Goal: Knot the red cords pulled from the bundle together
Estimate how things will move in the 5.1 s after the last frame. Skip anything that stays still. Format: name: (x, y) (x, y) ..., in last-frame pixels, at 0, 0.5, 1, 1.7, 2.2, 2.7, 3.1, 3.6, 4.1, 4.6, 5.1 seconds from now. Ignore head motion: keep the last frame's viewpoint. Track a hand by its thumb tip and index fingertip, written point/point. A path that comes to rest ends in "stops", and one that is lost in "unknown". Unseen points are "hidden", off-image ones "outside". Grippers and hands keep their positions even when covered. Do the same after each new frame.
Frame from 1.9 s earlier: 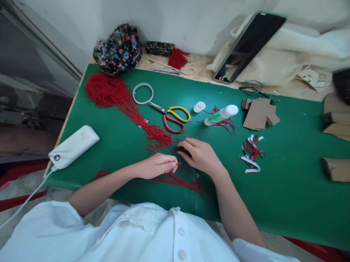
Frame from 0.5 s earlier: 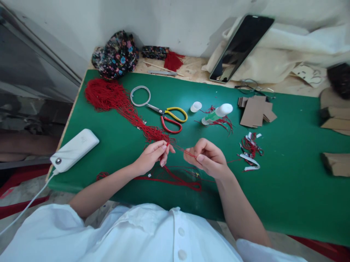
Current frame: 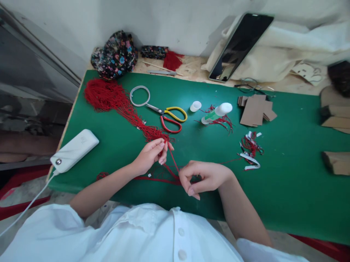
left hand: (168, 142)/(165, 150) (165, 139)/(162, 147) (146, 128)/(148, 132) (164, 140)/(162, 149) (169, 146)/(166, 156) (171, 148)/(166, 157) (172, 148)/(167, 156) (171, 144)/(167, 152) (170, 143)/(166, 151) (169, 143)/(165, 151) (170, 144)/(166, 153)
right hand: (189, 195)/(192, 193) (248, 233)/(231, 222) (277, 235)/(259, 220) (233, 132)/(229, 138) (177, 150)/(174, 144) (174, 153)/(173, 154) (175, 153)/(177, 158) (175, 156)/(177, 160) (177, 151)/(183, 161) (182, 147)/(185, 153) (184, 147)/(186, 152)

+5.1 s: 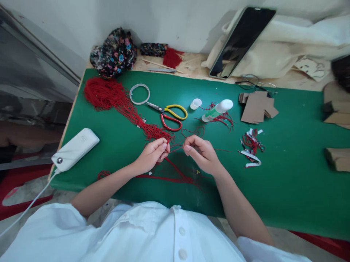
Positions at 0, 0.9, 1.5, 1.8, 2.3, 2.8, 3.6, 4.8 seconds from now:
gathered bunch of red cords: (179, 176) (179, 176) (179, 177) (179, 177) (171, 180) (170, 187) (167, 209) hidden
left hand: (171, 142)/(167, 151) (166, 145)/(168, 154) (172, 150)/(171, 158) (173, 152)/(172, 160) (168, 148)/(163, 158) (153, 136)/(147, 149) unknown
right hand: (184, 145)/(187, 150) (175, 155)/(178, 157) (171, 158)/(172, 159) (174, 154)/(175, 155) (167, 164)/(166, 151) (166, 162)/(171, 165) (224, 141)/(220, 150) unknown

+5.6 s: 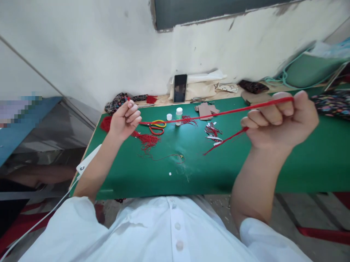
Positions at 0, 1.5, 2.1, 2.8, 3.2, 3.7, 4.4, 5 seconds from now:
gathered bunch of red cords: (224, 113) (172, 153) (167, 153) (166, 152) (168, 153) (165, 152) (166, 152) (170, 153)
left hand: (130, 99)/(128, 106) (150, 128)/(148, 134) (147, 133)/(146, 136) (150, 134)/(149, 138) (151, 135)/(150, 138) (151, 135)/(150, 139) (151, 136)/(150, 139) (154, 137)/(152, 141)
right hand: (290, 87)/(282, 114) (176, 146)/(176, 146) (160, 142)/(161, 138) (162, 136)/(161, 137) (162, 129)/(163, 131) (154, 139)/(157, 138) (155, 136)/(158, 134) (165, 127)/(168, 127)

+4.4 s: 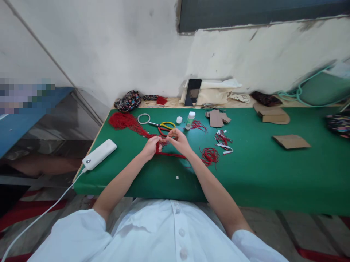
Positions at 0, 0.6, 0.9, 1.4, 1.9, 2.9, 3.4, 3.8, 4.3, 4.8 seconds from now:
gathered bunch of red cords: (175, 155) (179, 156) (181, 157) (183, 157) (183, 156) (184, 156) (181, 156) (180, 156) (180, 156) (176, 156)
single thin red cord: (166, 138) (174, 136) (183, 133) (188, 141) (191, 142) (195, 143) (195, 143) (174, 136) (172, 135) (192, 141)
right hand: (166, 137)/(169, 135) (177, 130)/(180, 129) (192, 124)/(195, 125) (216, 121)/(221, 123) (231, 126)/(236, 127) unknown

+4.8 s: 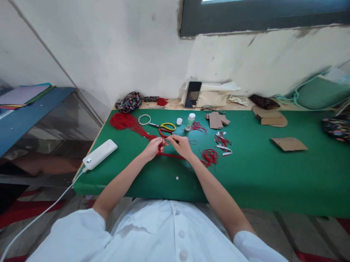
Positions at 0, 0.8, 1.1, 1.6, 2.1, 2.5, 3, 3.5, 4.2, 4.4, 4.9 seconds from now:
gathered bunch of red cords: (176, 156) (167, 155) (174, 156) (175, 156) (175, 156) (175, 156) (174, 155) (172, 155) (171, 156) (172, 155) (167, 150)
left hand: (164, 138)/(163, 142) (161, 136)/(159, 139) (164, 137)/(161, 141) (165, 137)/(161, 142) (164, 138)/(161, 142) (165, 138)/(161, 142) (166, 138)/(162, 143) (166, 137)/(163, 142) (169, 139)/(165, 145) (169, 139)/(164, 145) (154, 129)/(154, 136)
right hand: (168, 138)/(166, 140) (164, 145)/(164, 147) (168, 140)/(165, 138) (168, 138)/(167, 141) (169, 138)/(167, 139) (170, 135)/(169, 140) (168, 138)/(169, 143) (167, 141)/(167, 144) (167, 141)/(167, 143) (167, 141)/(166, 142) (162, 144)/(164, 147)

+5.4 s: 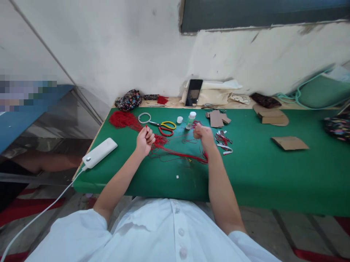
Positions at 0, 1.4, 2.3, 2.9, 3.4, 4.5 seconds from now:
left hand: (147, 127)/(147, 132) (155, 130)/(153, 135) (160, 132)/(158, 137) (162, 134)/(160, 139) (167, 137)/(163, 142) (163, 136)/(161, 141)
right hand: (198, 123)/(202, 135) (176, 135)/(177, 135) (173, 135)/(174, 138) (172, 134)/(173, 139) (169, 137)/(172, 140) (188, 129)/(189, 121)

